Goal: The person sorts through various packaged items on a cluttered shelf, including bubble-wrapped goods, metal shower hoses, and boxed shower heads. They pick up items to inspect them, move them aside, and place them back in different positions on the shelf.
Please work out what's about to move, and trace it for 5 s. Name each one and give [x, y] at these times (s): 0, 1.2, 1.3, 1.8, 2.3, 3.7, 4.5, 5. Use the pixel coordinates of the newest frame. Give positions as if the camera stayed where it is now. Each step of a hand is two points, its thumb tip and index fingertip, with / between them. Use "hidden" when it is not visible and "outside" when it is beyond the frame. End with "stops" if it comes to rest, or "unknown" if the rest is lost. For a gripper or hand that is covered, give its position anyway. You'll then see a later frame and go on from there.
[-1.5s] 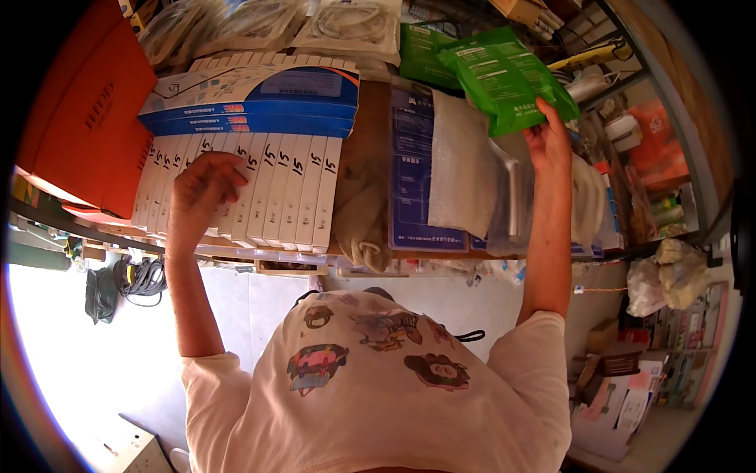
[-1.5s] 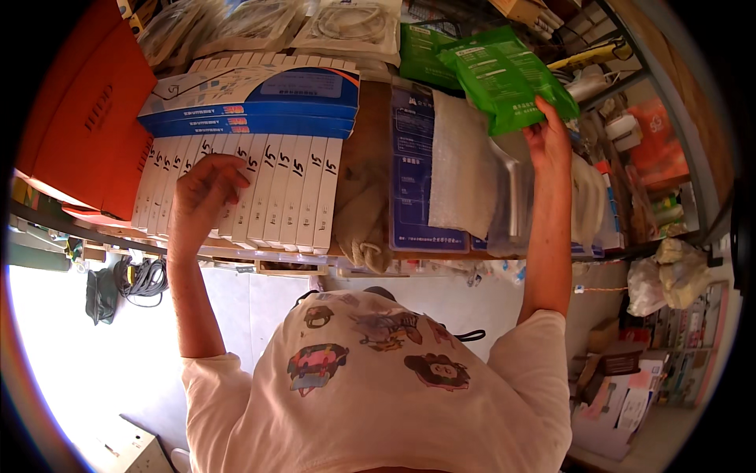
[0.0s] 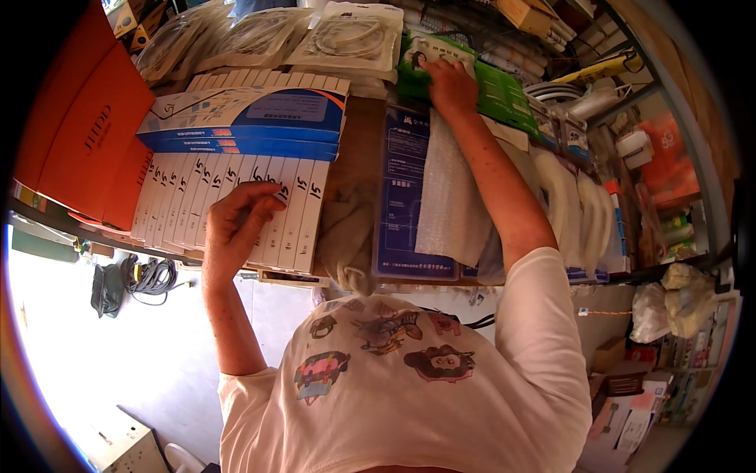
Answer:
left hand: [267, 203]/[277, 188] [266, 197]/[274, 183] [261, 197]/[268, 185] [258, 191]/[267, 182] [258, 189]/[268, 181] [257, 190]/[266, 180] [257, 189]/[268, 180] [267, 196]/[274, 183]
right hand: [436, 82]/[424, 62] [530, 115]/[542, 121] [520, 117]/[535, 125] [529, 116]/[533, 121] [534, 106]/[536, 113] [492, 108]/[485, 91] [482, 111]/[484, 101] [489, 205]/[492, 178]

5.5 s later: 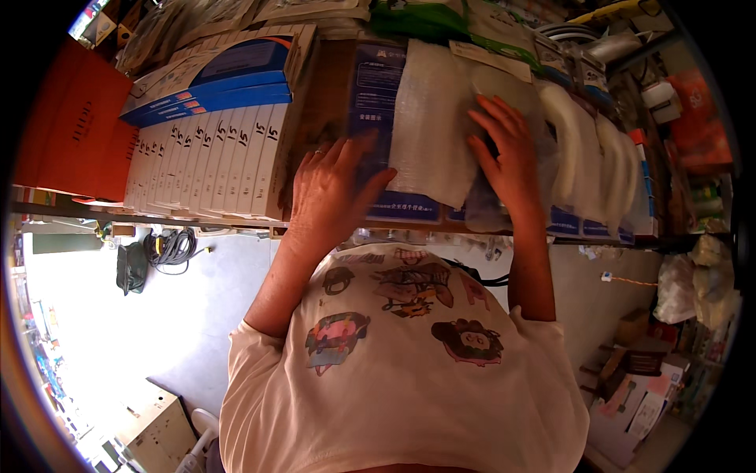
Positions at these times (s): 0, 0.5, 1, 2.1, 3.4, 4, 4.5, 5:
flat bubble-wrapped item: [433, 124] [445, 123] [444, 125] [422, 124] [195, 107] [162, 111] [158, 114] [150, 113]
left hand: [382, 173]/[372, 136] [440, 139]/[407, 97] [450, 128]/[440, 114] [407, 167]/[393, 112] [182, 161]/[174, 123] [150, 139]/[154, 118] [147, 151]/[143, 129] [154, 162]/[131, 133]
right hand: [477, 137]/[477, 115] [502, 140]/[492, 114] [508, 141]/[493, 114] [446, 162]/[448, 127] [324, 179]/[317, 141] [186, 188]/[163, 164] [178, 195]/[157, 173] [186, 196]/[163, 173]

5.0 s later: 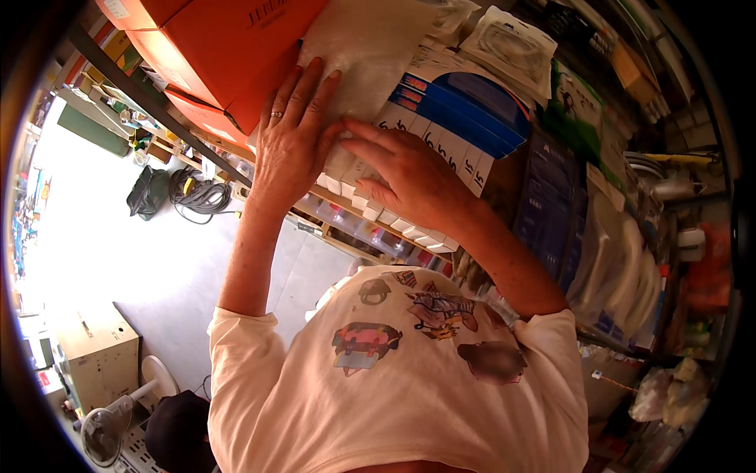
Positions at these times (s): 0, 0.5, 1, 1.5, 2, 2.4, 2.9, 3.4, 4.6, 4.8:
flat bubble-wrapped item: [354, 65] [352, 67] [342, 56] [345, 57] [337, 55] [348, 59] [335, 75] stops
bubble-wrapped white shower head: [626, 263] [626, 263] [626, 263] [626, 263] [626, 263] [633, 262] [653, 246] [556, 167] [441, 102] [437, 101]
left hand: [336, 121]/[335, 72] [325, 115]/[325, 71] [317, 108]/[303, 70] [319, 106]/[299, 66] [306, 111]/[282, 74] [319, 120]/[290, 81] [451, 172]/[466, 137] [563, 249]/[559, 193] [418, 119]/[425, 108] [416, 117]/[424, 105]
right hand: [366, 183]/[353, 144] [440, 229]/[438, 192] [536, 251]/[550, 225] [618, 292]/[630, 287] [621, 288]/[630, 287] [626, 276]/[629, 277] [647, 279]/[652, 275] [559, 230]/[573, 214] [465, 153]/[484, 127] [459, 148]/[456, 145]

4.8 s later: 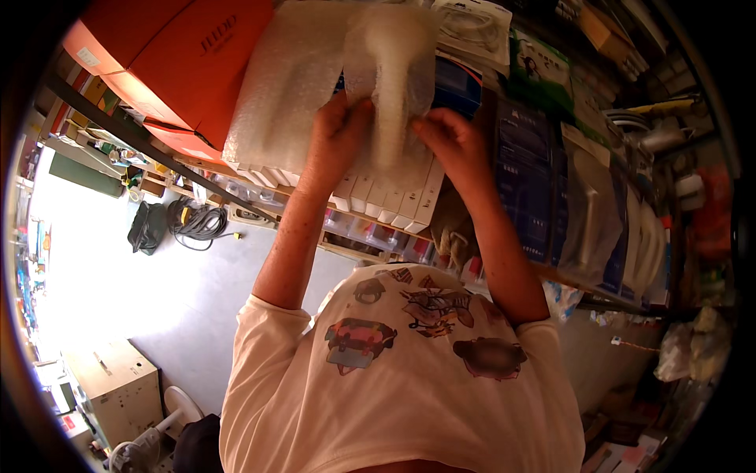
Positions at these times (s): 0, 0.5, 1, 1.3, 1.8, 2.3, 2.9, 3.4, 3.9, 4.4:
bubble-wrapped white shower head: [390, 88] [396, 90] [392, 77] [388, 74] [408, 71] [389, 67] stops
bubble-wrapped white shower head: [645, 242] [645, 242] [645, 242] [645, 242] [645, 242] [647, 235] [642, 189] [545, 150] [518, 159] [477, 119]
left hand: [368, 105]/[375, 93] [384, 125]/[371, 73] [379, 127]/[397, 85] [384, 126]/[397, 87] [398, 124]/[393, 89] [440, 146]/[442, 115] [566, 225]/[567, 189] [553, 185]/[535, 150] [523, 170]/[502, 133] [472, 118]/[464, 87]
right hand: [416, 126]/[415, 125] [418, 133]/[416, 127] [504, 176]/[506, 156] [592, 217]/[596, 205] [646, 263]/[653, 261] [643, 254]/[652, 258] [645, 231]/[655, 226] [546, 219]/[573, 198] [542, 201]/[550, 157] [478, 144]/[489, 106]

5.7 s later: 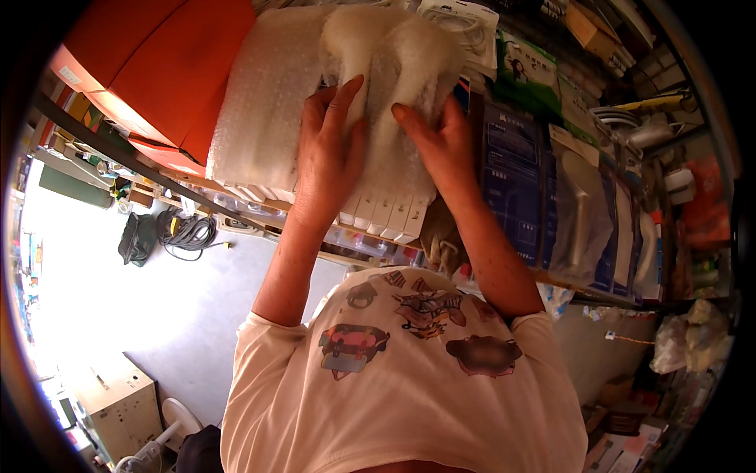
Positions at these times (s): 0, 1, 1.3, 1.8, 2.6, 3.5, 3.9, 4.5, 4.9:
bubble-wrapped shower head with printed mark: [647, 251] [647, 251] [647, 251] [647, 251] [653, 239] [526, 144] [501, 141] [361, 90] [288, 86]
left hand: [357, 124]/[360, 82] [394, 163]/[408, 135] [417, 176]/[430, 149] [460, 199]/[471, 172] [488, 204]/[502, 183] [557, 199]/[546, 158] [522, 192]/[514, 142] [339, 85]/[348, 59] [269, 61]/[277, 52]
right hand: [398, 108]/[414, 91] [486, 188]/[489, 165] [580, 209]/[584, 192] [652, 259]/[659, 258] [651, 251]/[654, 258] [533, 224]/[554, 201] [532, 210]/[551, 166] [485, 207]/[496, 165] [483, 206]/[484, 176]

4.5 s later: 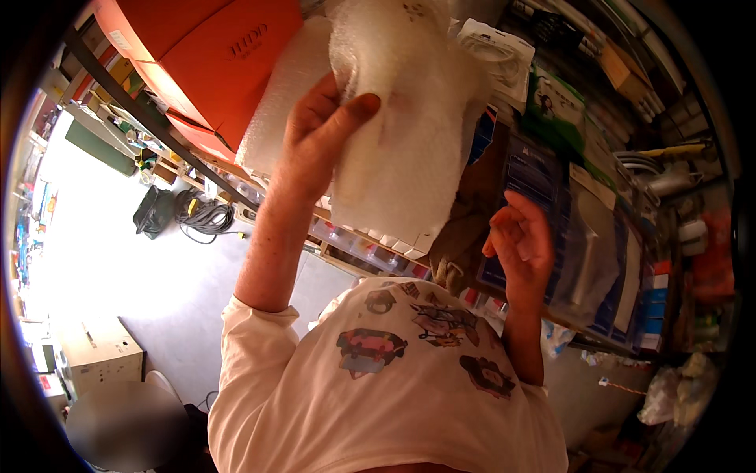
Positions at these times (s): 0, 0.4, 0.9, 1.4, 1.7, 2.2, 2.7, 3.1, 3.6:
bubble-wrapped shower head with printed mark: [392, 106] [325, 92] [323, 94] [317, 89] [314, 87] stops
chrome shower head in clear bag: [587, 246] [587, 246] [587, 246] [587, 246] [587, 246] [587, 246] [583, 249] [582, 250] [596, 261]
left hand: [373, 99]/[384, 76] [311, 66]/[319, 58] [311, 65]/[298, 52] [318, 99]/[292, 49] [310, 111]/[293, 65] [309, 128]/[274, 82] [320, 158]/[296, 121] [442, 247]/[455, 219] [526, 328]/[565, 257]
right hand: [494, 233]/[510, 194] [492, 232]/[498, 204] [474, 236]/[476, 212] [489, 244]/[491, 224] [513, 251]/[518, 232] [604, 273]/[622, 267] [600, 258]/[600, 265] [605, 260]/[604, 254] [626, 269]/[627, 256]

